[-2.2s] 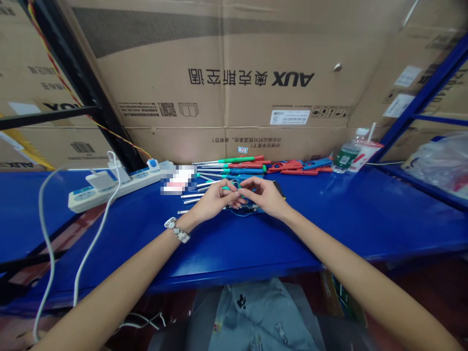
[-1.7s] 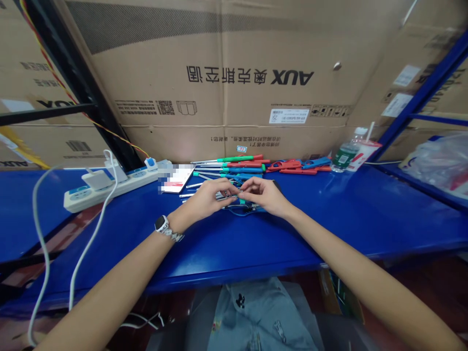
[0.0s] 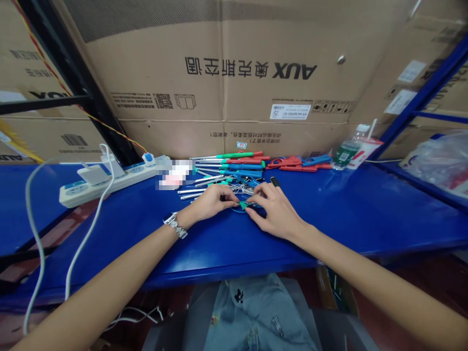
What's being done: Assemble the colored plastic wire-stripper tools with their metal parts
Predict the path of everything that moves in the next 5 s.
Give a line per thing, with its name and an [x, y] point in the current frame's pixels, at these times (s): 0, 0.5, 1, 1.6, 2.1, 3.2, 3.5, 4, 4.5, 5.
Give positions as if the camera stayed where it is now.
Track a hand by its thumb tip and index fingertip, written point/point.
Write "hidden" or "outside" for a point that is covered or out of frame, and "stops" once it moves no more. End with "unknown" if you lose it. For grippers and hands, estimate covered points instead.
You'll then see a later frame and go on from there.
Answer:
left hand: [239, 204]/[239, 206] [236, 208]/[237, 204] [235, 207]/[235, 214] [235, 207]/[234, 213] [234, 207]/[234, 212] [231, 197]/[232, 202] [230, 197]/[231, 201] [231, 197]/[233, 200] [236, 197]/[234, 201] [236, 197]/[235, 201]

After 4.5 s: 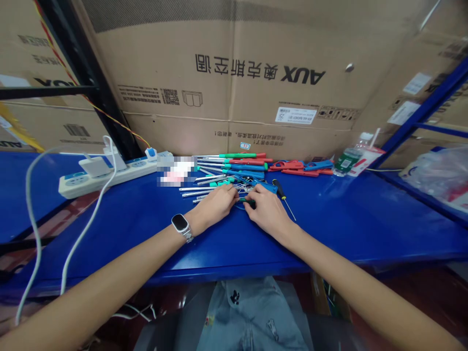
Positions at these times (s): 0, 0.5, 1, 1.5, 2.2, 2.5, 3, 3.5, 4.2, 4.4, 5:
blue plastic handle cover: [266, 186] [266, 186] [266, 186] [266, 186] [266, 186] [266, 186] [266, 186] [266, 186] [266, 186] [266, 186] [261, 176]
left hand: [238, 197]/[236, 201] [238, 197]/[237, 202] [238, 197]/[236, 202] [238, 197]/[237, 201] [238, 197]/[237, 201] [239, 195]/[238, 200] [246, 208]/[246, 209] [244, 205]/[244, 212] [244, 209]/[248, 196] [248, 211]/[247, 201] [240, 192]/[237, 178]
right hand: [246, 202]/[245, 202] [249, 201]/[247, 206] [246, 203]/[244, 206] [247, 201]/[248, 201] [249, 200]/[249, 202] [249, 201]/[249, 203] [250, 200]/[249, 201] [248, 202]/[249, 199] [247, 213]/[248, 204] [255, 195]/[250, 194] [253, 183]/[256, 174]

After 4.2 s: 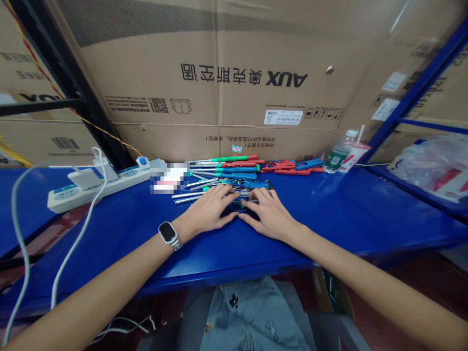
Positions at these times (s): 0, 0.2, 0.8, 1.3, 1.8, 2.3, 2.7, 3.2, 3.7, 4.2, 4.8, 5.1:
blue tool body with long metal tube: [236, 207] [236, 208] [231, 206] [231, 206] [225, 207] [223, 206] [224, 207] [225, 207] [221, 206] [223, 208] stops
blue plastic handle cover: [255, 185] [255, 185] [250, 179] [245, 192] [231, 200] [226, 199] [227, 201] [229, 201] [223, 198] [226, 199] stops
left hand: [237, 212]/[241, 199] [241, 213]/[240, 204] [231, 196]/[228, 182] [233, 190]/[235, 183] [218, 211]/[214, 206] [213, 207]/[214, 207] [214, 209]/[227, 207] [214, 208]/[224, 208] stops
right hand: [239, 215]/[241, 206] [247, 198]/[242, 196] [246, 186]/[248, 177] [236, 202]/[237, 186] [239, 210]/[236, 197] [236, 206]/[234, 199] [235, 208]/[234, 200] [234, 207]/[233, 199] [225, 207]/[226, 205] [227, 204]/[231, 204] stops

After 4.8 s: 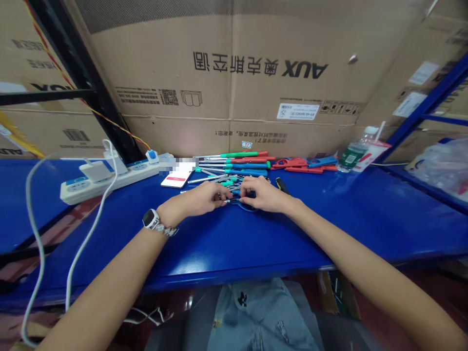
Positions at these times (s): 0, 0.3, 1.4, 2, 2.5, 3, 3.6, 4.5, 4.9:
blue plastic handle cover: [245, 194] [246, 194] hidden hidden hidden hidden [253, 192] [246, 202] [246, 209]
left hand: [226, 203]/[233, 203] [226, 203]/[233, 203] [231, 205]/[234, 197] [230, 206]/[228, 205] [228, 207]/[230, 208] [228, 213]/[232, 213] [228, 209]/[229, 212] [231, 208]/[228, 210] [231, 210]/[230, 208]
right hand: [240, 199]/[244, 201] [239, 200]/[243, 201] [234, 207]/[236, 206] [234, 207]/[237, 207] [233, 209]/[234, 209] [242, 210]/[236, 210] [249, 200]/[248, 196] [251, 200]/[245, 200] [250, 206]/[244, 205]

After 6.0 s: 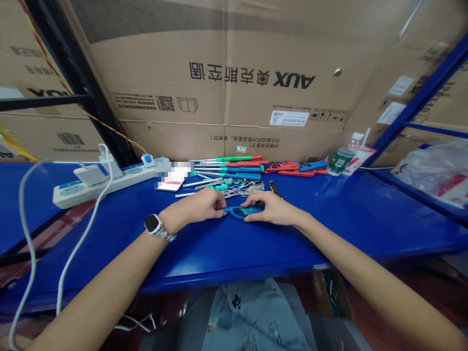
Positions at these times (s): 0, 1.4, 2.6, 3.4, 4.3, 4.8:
blue tool body with long metal tube: [234, 211] [231, 201] [237, 179] [216, 173] [232, 181] [230, 186]
blue plastic handle cover: [242, 212] [241, 203] [245, 195] hidden hidden hidden
small green tip cap: hidden hidden hidden hidden [269, 171] [265, 187]
left hand: [225, 214]/[223, 212] [228, 202]/[228, 201] [237, 172]/[236, 185] [217, 177]/[214, 190] [228, 187]/[229, 185] [230, 189]/[230, 187]
right hand: [244, 220]/[241, 209] [241, 209]/[241, 209] [234, 186]/[238, 207] [226, 188]/[224, 188] [272, 167]/[270, 172] [260, 180]/[258, 186]

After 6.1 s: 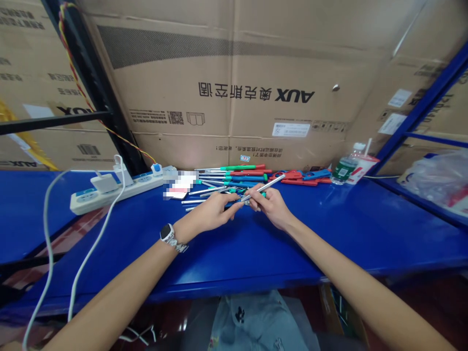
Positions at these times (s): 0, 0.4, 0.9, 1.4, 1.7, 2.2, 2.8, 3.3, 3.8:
blue tool body with long metal tube: [246, 198] [245, 197] [238, 195] stops
small green tip cap: [264, 195] [262, 197] [277, 183] [277, 183] [277, 183] [278, 182] [270, 178] stops
left hand: [244, 203]/[240, 214] [242, 202]/[241, 205] [235, 200]/[230, 205] [235, 200]/[233, 203] [236, 200]/[234, 203] [236, 201]/[234, 204] [231, 199]/[231, 198] [232, 200]/[228, 202] [235, 201]/[234, 205]
right hand: [250, 190]/[250, 197] [245, 190]/[250, 201] [277, 170]/[273, 175] [268, 176]/[261, 169] [268, 175]/[261, 179] [267, 180]/[261, 184] [271, 182]/[270, 188] [268, 184]/[272, 188] [272, 186]/[272, 184]

